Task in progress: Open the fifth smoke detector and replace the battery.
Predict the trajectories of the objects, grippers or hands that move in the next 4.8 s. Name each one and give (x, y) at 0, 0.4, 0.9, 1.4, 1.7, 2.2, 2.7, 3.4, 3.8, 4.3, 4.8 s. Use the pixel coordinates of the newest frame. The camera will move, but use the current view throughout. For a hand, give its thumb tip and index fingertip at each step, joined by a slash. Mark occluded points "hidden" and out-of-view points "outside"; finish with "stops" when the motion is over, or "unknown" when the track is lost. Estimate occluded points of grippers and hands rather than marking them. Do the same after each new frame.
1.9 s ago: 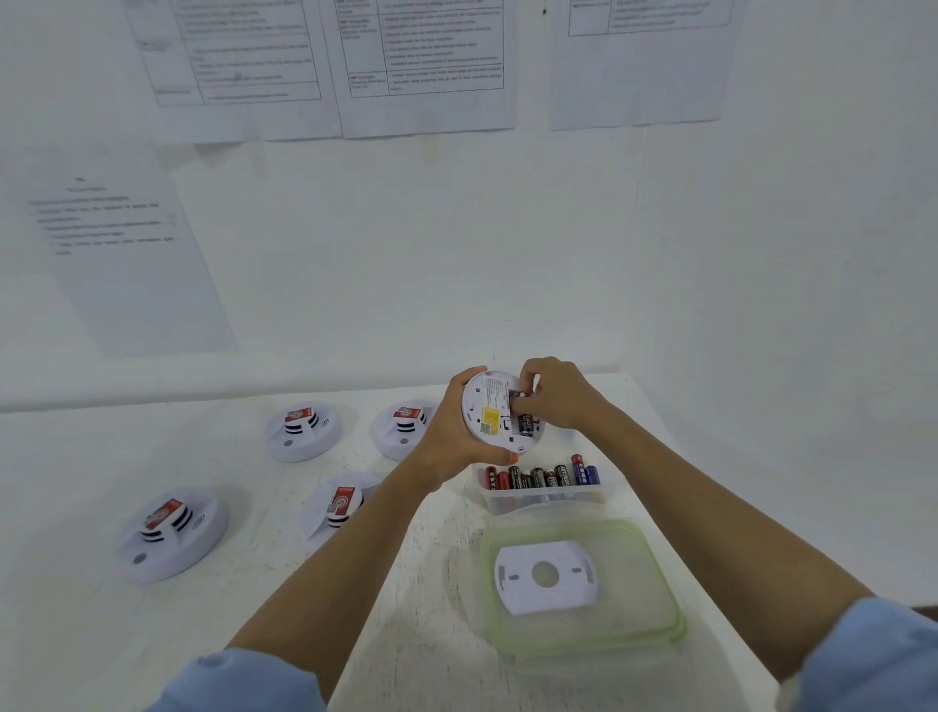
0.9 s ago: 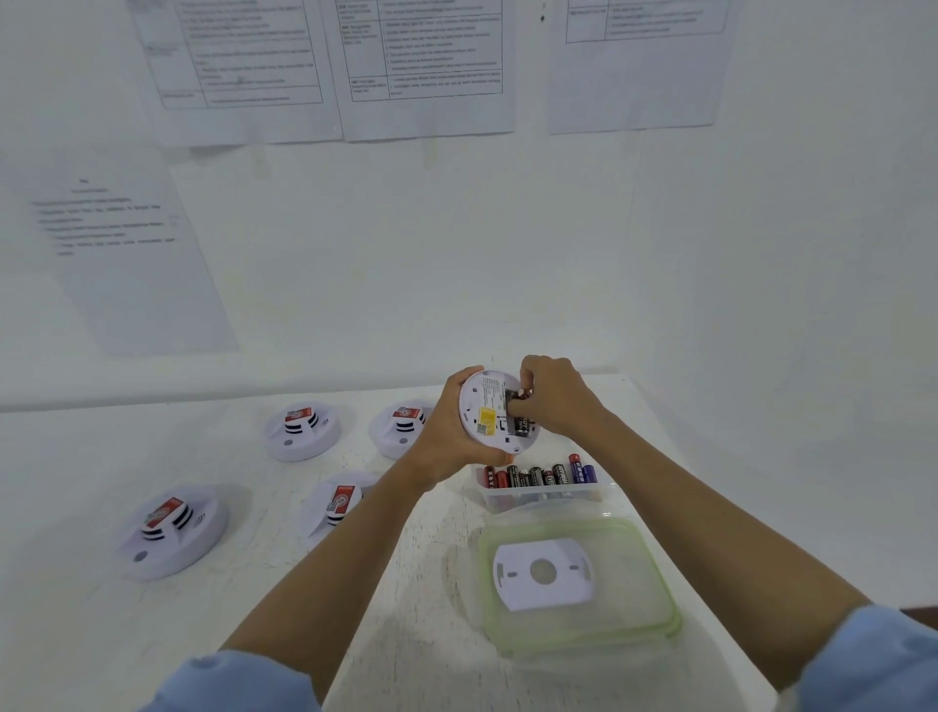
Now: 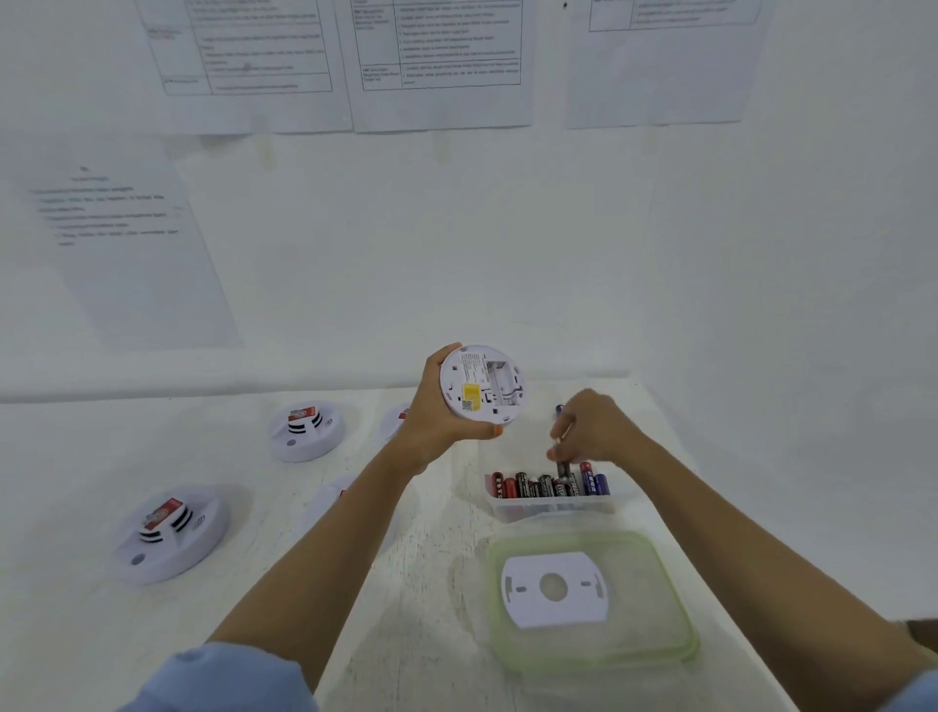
black AA battery: (563, 464) (557, 483) stops
blue and yellow AA battery: (558, 410) (560, 410) (551, 387) (542, 365) (512, 369) (513, 374) (506, 382) stops
blue and yellow AA battery: hidden hidden hidden (574, 424) (574, 424) (574, 424) (574, 424) (574, 424) (574, 424) (574, 424) (552, 398)
left hand: (496, 436)/(467, 355) (502, 437)/(473, 357) (507, 438)/(483, 362) (507, 436)/(479, 360) (511, 438)/(482, 358) (508, 442)/(477, 359) (510, 443)/(479, 360) (512, 445)/(483, 360) (513, 444)/(484, 357) (501, 437)/(478, 356) (504, 437)/(483, 358)
right hand: (549, 455)/(556, 440) (572, 409)/(566, 407) (560, 405)/(551, 396) (540, 374)/(543, 355) (518, 368)/(516, 363) (519, 372)/(516, 352) (515, 406)/(504, 391) (512, 412)/(507, 383) (510, 406)/(504, 379) (565, 402)/(567, 389) (561, 408)/(554, 405)

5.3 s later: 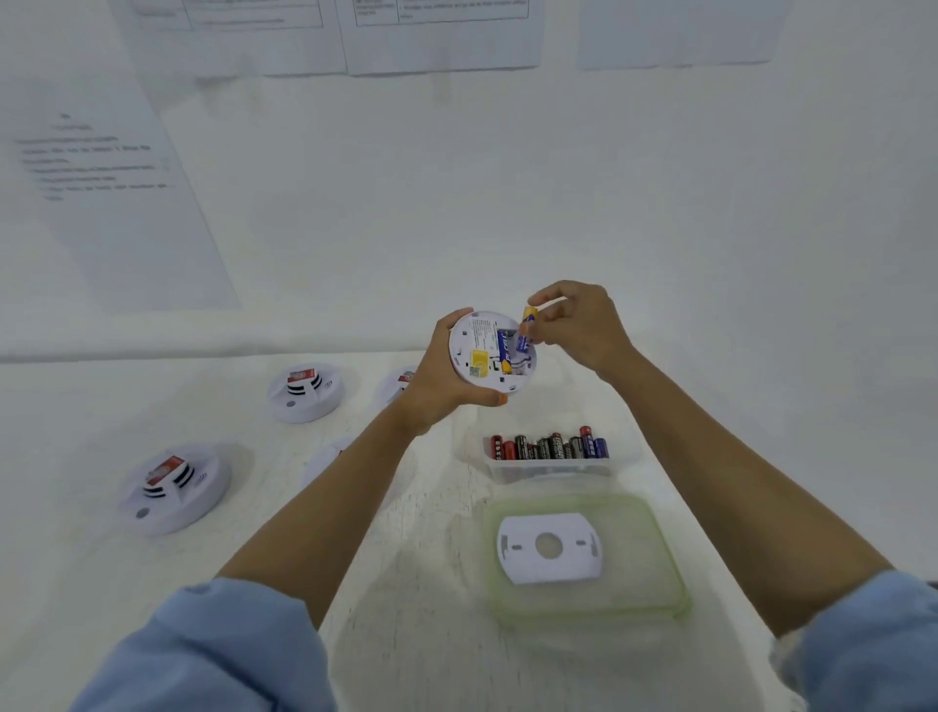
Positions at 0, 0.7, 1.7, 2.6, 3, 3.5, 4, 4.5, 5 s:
white round smoke detector: (492, 352) (502, 350) (505, 354) (493, 401) (484, 470) (487, 490) (484, 459) (491, 390) (505, 369)
white mounting plate cover: (550, 548) (550, 548) (550, 548) (550, 548) (550, 548) (540, 547) (566, 439) (498, 389) (512, 367)
blue and yellow AA battery: (504, 351) (512, 349) (518, 353) (508, 401) (501, 471) (502, 491) (500, 461) hidden hidden
blue and yellow AA battery: (526, 327) (525, 348) (530, 354) (519, 407) (516, 484) (520, 509) (517, 476) hidden hidden
left hand: (505, 405)/(476, 322) (518, 403)/(485, 317) (522, 406)/(493, 319) (508, 464)/(480, 364) (500, 549)/(471, 425) (503, 571)/(470, 441) (500, 538)/(468, 417) (503, 455)/(485, 352) (515, 430)/(500, 335)
right hand: (522, 329)/(529, 308) (521, 340)/(520, 320) (526, 339)/(522, 340) (525, 402)/(525, 356) (563, 492)/(554, 454) (553, 588)/(526, 506) (576, 478)/(557, 401) (498, 431)/(482, 360) (517, 400)/(493, 339)

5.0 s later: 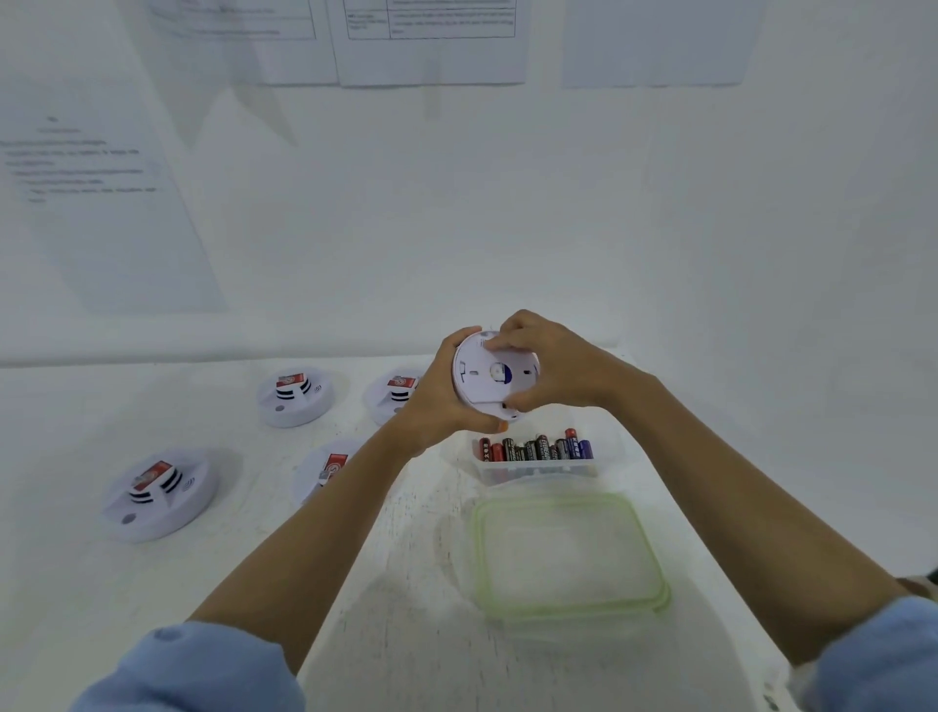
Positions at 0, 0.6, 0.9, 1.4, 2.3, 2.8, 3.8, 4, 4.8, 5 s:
white round smoke detector: (494, 373) (497, 371) (494, 371) (481, 365) (233, 356) (137, 376) (132, 395) stops
left hand: (504, 432)/(488, 340) (510, 426)/(489, 339) (516, 423)/(483, 339) (513, 408)/(502, 331) (221, 381)/(216, 328) (118, 393)/(122, 347) (115, 411)/(123, 366) stops
right hand: (505, 403)/(481, 344) (507, 396)/(483, 340) (499, 394)/(483, 343) (476, 379)/(472, 330) (238, 361)/(260, 316) (116, 403)/(168, 345) (114, 423)/(162, 370) (111, 422)/(159, 369) (128, 414)/(148, 374) (126, 413)/(147, 374)

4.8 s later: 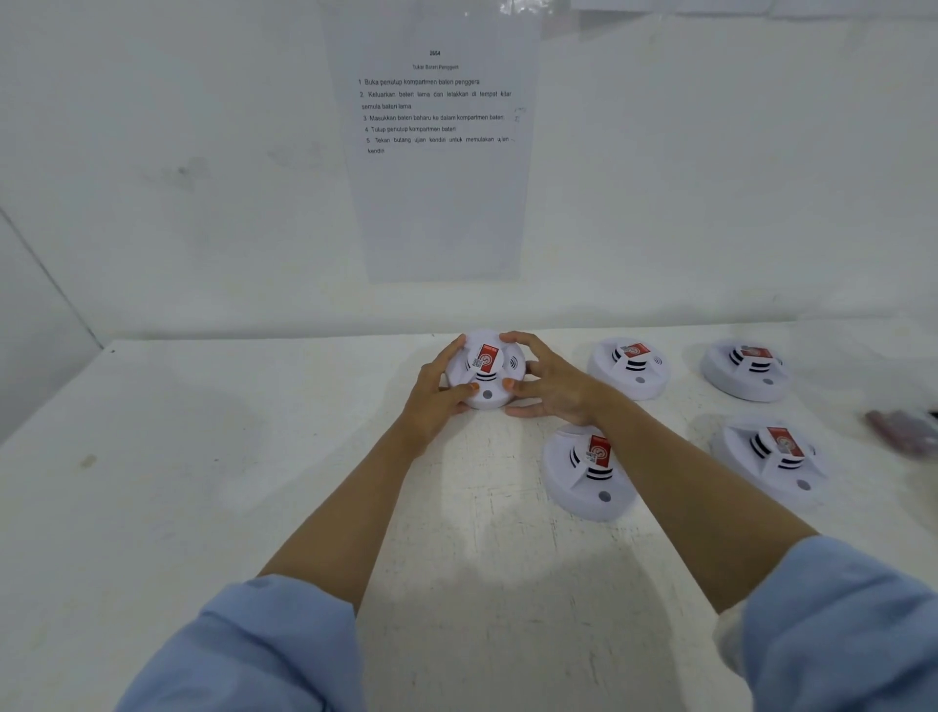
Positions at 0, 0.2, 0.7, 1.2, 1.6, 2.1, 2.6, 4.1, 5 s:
white round smoke detector: (485, 368) (484, 369) (485, 369) (484, 369) (485, 369) (486, 369) (486, 369) (483, 370) (503, 379)
left hand: (477, 384)/(466, 340) (475, 385)/(467, 342) (476, 385)/(470, 342) (475, 384)/(466, 342) (475, 384)/(466, 342) (475, 382)/(466, 341) (474, 381)/(466, 341) (468, 379)/(456, 340) (520, 360)/(517, 341)
right hand: (498, 387)/(495, 344) (496, 385)/(492, 344) (497, 384)/(495, 344) (497, 386)/(494, 344) (498, 386)/(496, 345) (499, 388)/(497, 345) (496, 388)/(496, 345) (497, 389)/(497, 348) (550, 365)/(547, 338)

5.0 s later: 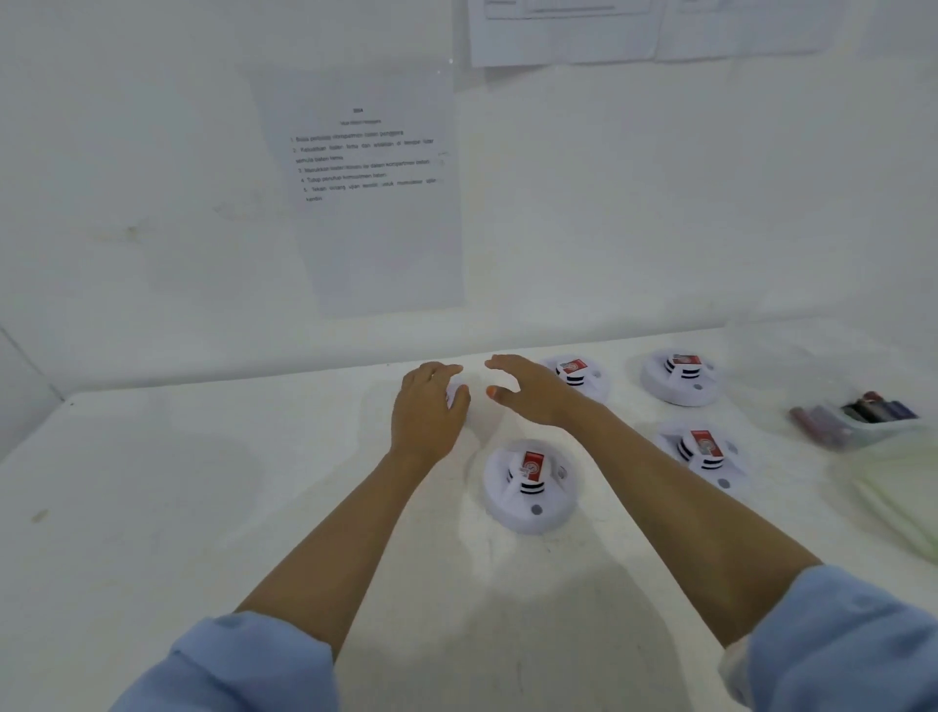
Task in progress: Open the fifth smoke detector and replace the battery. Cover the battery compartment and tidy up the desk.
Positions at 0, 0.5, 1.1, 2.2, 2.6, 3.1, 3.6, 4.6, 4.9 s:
clear container lid with green rim: (901, 495) (901, 495) (901, 495) (901, 495) (920, 494) outside (889, 334) (761, 325) (758, 325)
left hand: (458, 385)/(456, 367) (626, 385)/(608, 363) (743, 367)/(721, 343) (832, 502)/(866, 492) (860, 511)/(869, 504) (904, 458)/(918, 457) (863, 336)/(860, 324) (741, 329)/(717, 312) (750, 326)/(720, 312)
right hand: (488, 387)/(487, 361) (660, 387)/(643, 363) (776, 372)/(753, 356) outside outside outside outside (830, 306)/(813, 294) (826, 315)/(808, 303)

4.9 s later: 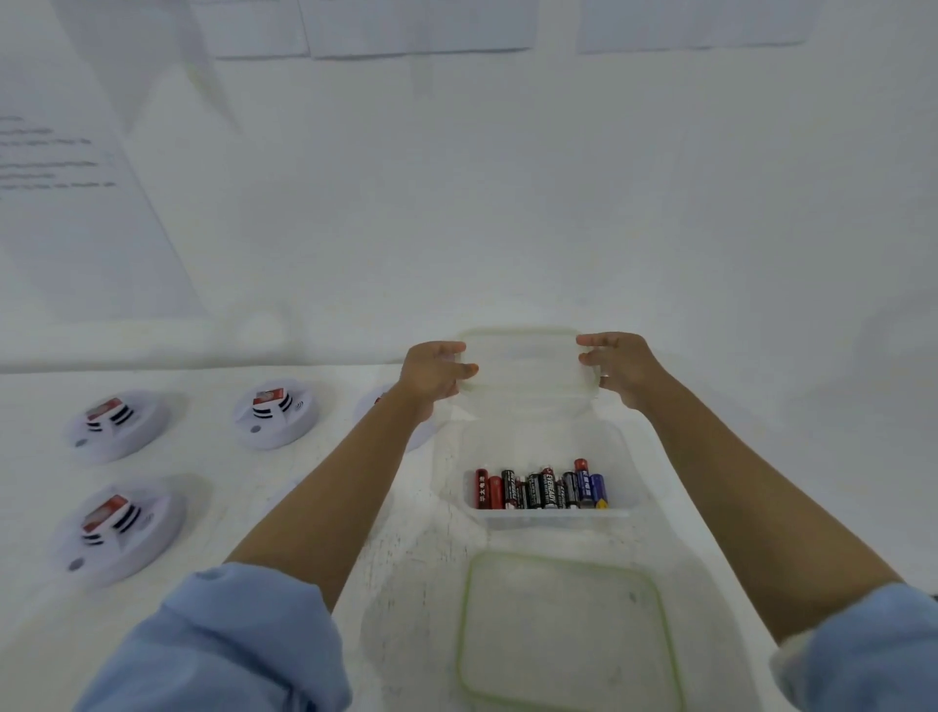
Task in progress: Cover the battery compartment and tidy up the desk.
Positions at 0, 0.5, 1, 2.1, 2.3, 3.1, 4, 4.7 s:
left hand: (475, 369)/(464, 348) (478, 371)/(459, 349) (474, 373)/(457, 350) (472, 380)/(459, 356) (472, 371)/(456, 352) (469, 366)/(447, 348) (482, 366)/(474, 322) (511, 401)/(514, 350)
right hand: (579, 362)/(573, 345) (584, 365)/(580, 347) (591, 366)/(584, 346) (583, 372)/(583, 353) (583, 363)/(584, 348) (582, 352)/(581, 340) (583, 353)/(569, 311) (521, 339)/(501, 328)

